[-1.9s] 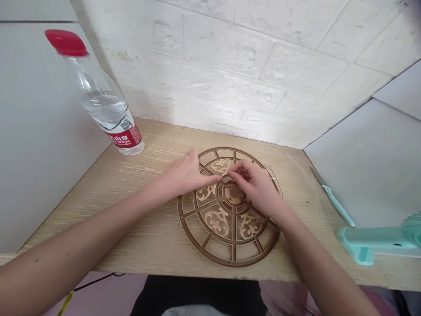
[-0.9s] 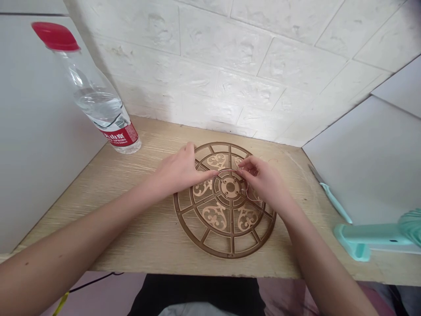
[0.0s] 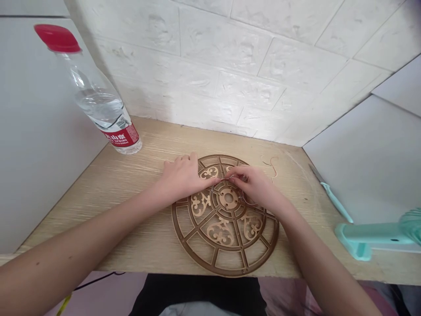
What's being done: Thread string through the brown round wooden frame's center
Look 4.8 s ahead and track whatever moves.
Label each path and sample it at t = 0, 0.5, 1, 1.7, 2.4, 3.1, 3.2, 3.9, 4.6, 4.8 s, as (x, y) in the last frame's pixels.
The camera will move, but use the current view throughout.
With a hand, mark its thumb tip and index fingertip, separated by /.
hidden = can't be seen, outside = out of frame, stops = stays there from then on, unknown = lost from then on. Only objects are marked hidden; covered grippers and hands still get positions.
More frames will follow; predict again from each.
round brown wooden frame: (228, 199) (230, 201) (231, 199) (231, 197) (231, 194) (232, 194) (230, 190) (220, 197) (219, 191) (221, 192)
thin pale string: (245, 188) (229, 179) (229, 178) (228, 176) (229, 173) (236, 171) (238, 170) (229, 181) stops
left hand: (221, 178)/(197, 163) (223, 180)/(197, 163) (224, 179)/(198, 162) (223, 176)/(197, 159) (224, 174)/(197, 156) (223, 172)/(197, 155) (222, 170)/(195, 153) (216, 172)/(201, 148) (216, 172)/(196, 152) (218, 173)/(197, 152)
right hand: (233, 178)/(226, 179) (234, 176)/(228, 178) (232, 176)/(227, 178) (231, 176)/(227, 178) (233, 173)/(231, 172) (238, 169)/(240, 165) (245, 163)/(247, 160) (240, 161)/(241, 152) (225, 187)/(232, 185) (227, 183)/(233, 185)

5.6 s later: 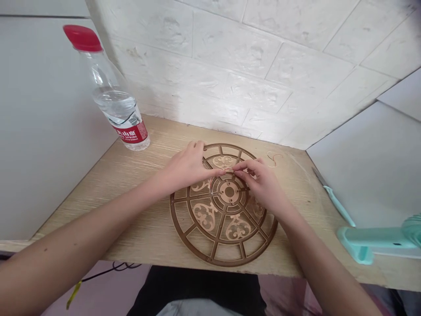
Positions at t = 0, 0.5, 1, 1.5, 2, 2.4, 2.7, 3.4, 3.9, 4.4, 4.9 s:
thin pale string: (232, 171) (233, 171) (233, 169) (231, 168) (232, 168) (232, 168) (232, 169) (233, 168) (237, 169) (240, 167) (235, 168)
right hand: (237, 171)/(233, 171) (238, 171)/(234, 172) (237, 169)/(232, 167) (236, 171)/(228, 167) (239, 171)/(228, 163) (239, 169)/(231, 169) (238, 170)/(231, 170) (238, 171)/(233, 168) (243, 171)/(235, 169) (246, 170)/(238, 167) (251, 160)/(260, 149)

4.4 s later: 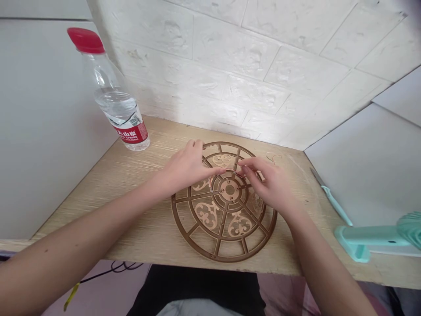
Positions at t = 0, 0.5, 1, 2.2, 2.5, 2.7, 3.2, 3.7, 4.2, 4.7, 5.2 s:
round brown wooden frame: (228, 190) (228, 186) (225, 188) (217, 193) stops
thin pale string: (239, 167) (235, 168) (228, 169) (236, 170) (234, 173) (231, 174) stops
right hand: (246, 170)/(238, 167) (250, 161)/(259, 150) (246, 163)/(250, 153) (244, 172)/(237, 171) (239, 174)/(235, 175) (237, 175)/(232, 177) (232, 176)/(228, 180) (237, 179)/(230, 177) (242, 181)/(230, 181) (242, 182)/(228, 179) (236, 181)/(228, 180)

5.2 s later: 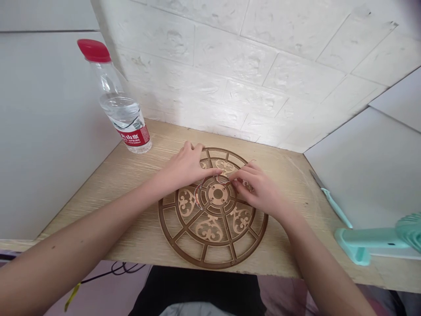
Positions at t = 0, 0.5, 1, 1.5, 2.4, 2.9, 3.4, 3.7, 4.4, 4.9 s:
round brown wooden frame: (217, 196) (218, 196) (219, 196) (222, 203) (222, 204) (223, 203) (222, 202) (222, 206) stops
thin pale string: (230, 179) (221, 178) (218, 176) (221, 180) (218, 179) (220, 181) (221, 181) (220, 182) (219, 182) (229, 183)
left hand: (223, 170)/(205, 149) (222, 168)/(205, 150) (220, 166)/(206, 151) (221, 179)/(209, 150) (218, 176)/(212, 153) (219, 172)/(212, 152) (219, 173)/(212, 152) (220, 174)/(214, 154) (220, 176)/(214, 154) (225, 179)/(214, 155)
right hand: (236, 183)/(228, 182) (226, 184)/(219, 180) (224, 184)/(220, 177) (226, 182)/(223, 182) (225, 182)/(217, 179) (225, 182)/(222, 184) (228, 182)/(222, 184) (227, 184)/(221, 186) (227, 188)/(219, 189) (240, 175)/(229, 169)

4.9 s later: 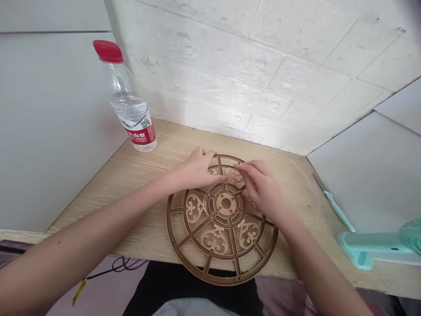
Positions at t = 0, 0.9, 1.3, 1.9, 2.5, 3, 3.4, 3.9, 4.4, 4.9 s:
round brown wooden frame: (225, 205) (220, 189) (213, 202) (213, 201) (212, 201) (212, 200) (212, 200) (212, 200) (211, 201) (210, 194)
thin pale string: (234, 183) (221, 172) (230, 173) (230, 177) (227, 181) (226, 183) (226, 187) (228, 188) (224, 185) (234, 189)
left hand: (229, 179)/(218, 155) (221, 160)/(200, 149) (229, 176)/(213, 150) (228, 176)/(212, 151) (224, 176)/(211, 151) (224, 177)/(211, 151) (224, 176)/(211, 151) (224, 175)/(212, 150) (224, 176)/(211, 151) (222, 170)/(206, 148)
right hand: (244, 175)/(233, 169) (250, 167)/(250, 159) (241, 175)/(234, 170) (237, 181)/(233, 182) (243, 186)/(227, 185) (238, 189)/(227, 184) (234, 193)/(228, 192) (234, 190)/(229, 189) (231, 191)/(226, 191) (242, 184)/(238, 188)

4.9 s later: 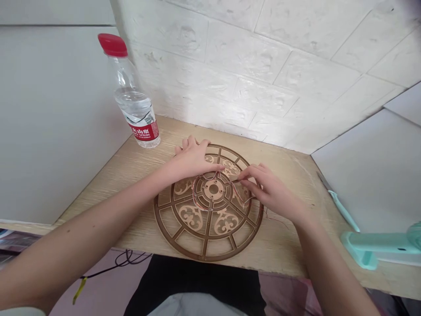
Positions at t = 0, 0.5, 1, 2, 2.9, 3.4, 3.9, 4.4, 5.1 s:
round brown wooden frame: (212, 190) (207, 180) (209, 181) stops
thin pale string: (237, 186) (232, 181) (227, 184) (226, 185) (224, 187) (223, 189) (230, 196) (226, 203) (212, 210)
left hand: (225, 167)/(209, 144) (219, 159)/(199, 140) (220, 162)/(200, 143) (218, 163)/(200, 142) unknown
right hand: (245, 181)/(241, 185) (238, 188)/(237, 189) (235, 191)/(228, 190) (235, 191)/(230, 197) (234, 193)/(230, 198) (238, 197)/(230, 205) (237, 190)/(232, 192) (229, 203)/(230, 201) (218, 203)/(212, 204)

